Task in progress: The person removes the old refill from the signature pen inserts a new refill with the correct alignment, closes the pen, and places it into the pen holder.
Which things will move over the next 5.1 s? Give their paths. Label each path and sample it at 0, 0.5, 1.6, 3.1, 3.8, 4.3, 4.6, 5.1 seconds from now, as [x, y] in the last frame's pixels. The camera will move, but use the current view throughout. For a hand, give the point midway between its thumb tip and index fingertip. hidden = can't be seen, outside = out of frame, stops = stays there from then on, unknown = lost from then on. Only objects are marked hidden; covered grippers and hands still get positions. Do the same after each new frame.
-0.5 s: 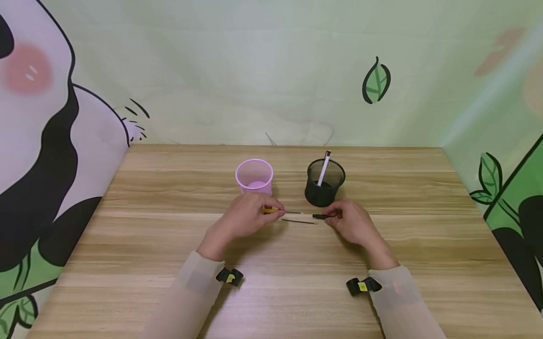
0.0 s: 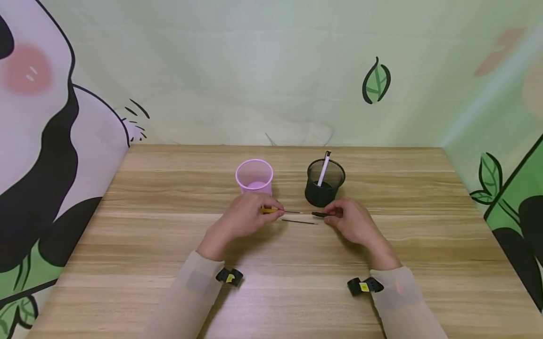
black pen grip tip: [322, 215] [317, 214] [312, 214] [306, 214] [303, 215] stops
right hand: [317, 212] [314, 212] [309, 212] [303, 212] unknown

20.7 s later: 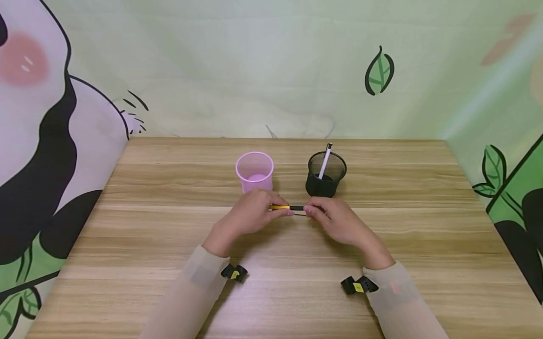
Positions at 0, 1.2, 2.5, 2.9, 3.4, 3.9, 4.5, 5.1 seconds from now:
yellow pen barrel: [277, 207] [277, 205] [283, 195] [285, 191] [289, 180] [295, 164] [307, 142] [329, 135]
black pen grip tip: [299, 208] [301, 206] [312, 195] [315, 191] [319, 182] [325, 169] [329, 158] [332, 164]
left hand: [288, 209] [286, 208] [270, 197] [270, 192] [274, 181] [283, 164] [299, 144] [323, 135]
right hand: [301, 209] [304, 208] [314, 197] [316, 193] [313, 180] [314, 169] [317, 157] [322, 154]

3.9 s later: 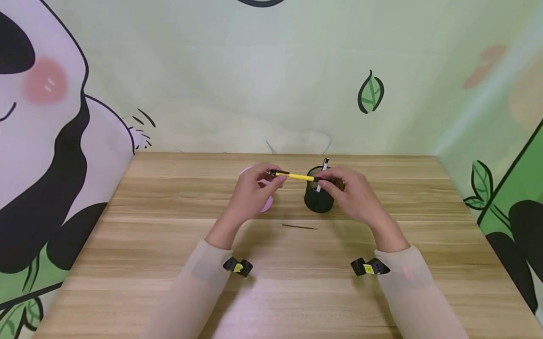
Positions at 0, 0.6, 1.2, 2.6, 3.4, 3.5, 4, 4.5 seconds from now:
yellow pen barrel: [294, 175] [304, 155] [325, 148] [334, 169] [329, 177] [329, 177] [329, 178] hidden
left hand: [282, 176] [297, 156] [319, 149] [330, 159] [325, 169] stops
right hand: [311, 181] [314, 169] [319, 166] [329, 154] [324, 164] stops

